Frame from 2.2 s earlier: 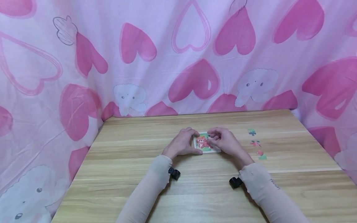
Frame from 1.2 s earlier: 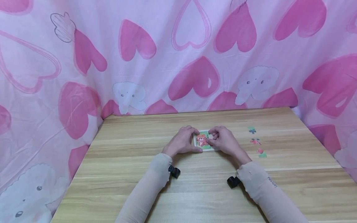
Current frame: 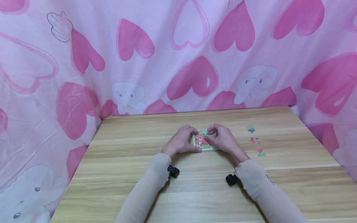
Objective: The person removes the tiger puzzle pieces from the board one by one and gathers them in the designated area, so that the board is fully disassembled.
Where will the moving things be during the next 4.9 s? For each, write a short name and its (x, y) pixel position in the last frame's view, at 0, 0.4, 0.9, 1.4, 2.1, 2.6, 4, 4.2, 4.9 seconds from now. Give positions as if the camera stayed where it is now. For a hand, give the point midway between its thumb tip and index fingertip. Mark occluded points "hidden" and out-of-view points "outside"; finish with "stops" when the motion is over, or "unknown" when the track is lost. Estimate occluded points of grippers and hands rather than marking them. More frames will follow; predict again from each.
green and orange puzzle piece: (203, 132) (203, 132) (204, 132) (215, 125) (238, 116) (238, 120) (237, 130) stops
right hand: (207, 136) (207, 133) (207, 134) (219, 125) (241, 118) (241, 121) (240, 131) stops

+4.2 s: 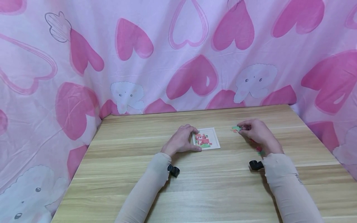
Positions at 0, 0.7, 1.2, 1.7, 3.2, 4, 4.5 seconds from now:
right hand: (240, 130) (240, 130) (240, 129) (239, 120) (207, 132) (206, 139) (206, 139)

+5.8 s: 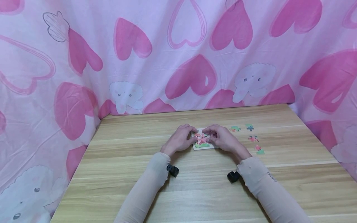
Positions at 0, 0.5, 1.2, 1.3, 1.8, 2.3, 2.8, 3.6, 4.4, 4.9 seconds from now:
pink tiger face puzzle piece: (203, 137) (203, 137) (203, 136) (204, 136) (217, 125) (237, 119) (239, 133) (238, 138) stops
right hand: (206, 137) (205, 136) (205, 135) (205, 134) (219, 124) (239, 119) (241, 132) (240, 138) stops

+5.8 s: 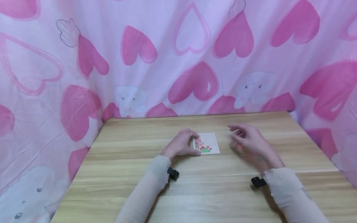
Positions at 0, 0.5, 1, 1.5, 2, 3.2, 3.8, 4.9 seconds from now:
right hand: (231, 132) (216, 137) (211, 145) (209, 150) (209, 151) (208, 150) (208, 149) (210, 148)

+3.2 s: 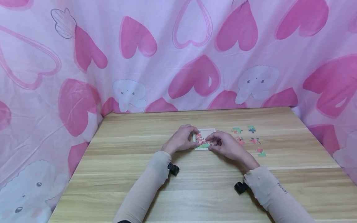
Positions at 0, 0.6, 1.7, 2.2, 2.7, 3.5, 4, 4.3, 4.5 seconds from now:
pink and green puzzle piece: (205, 145) (205, 145) (208, 144) (229, 133) (244, 138) (244, 152) stops
right hand: (208, 146) (209, 145) (211, 144) (232, 134) (249, 139) (248, 153) stops

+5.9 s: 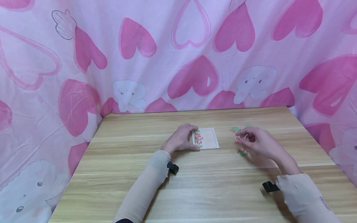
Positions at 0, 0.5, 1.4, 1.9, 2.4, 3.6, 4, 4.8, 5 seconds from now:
right hand: (239, 140) (218, 129) (202, 135) stops

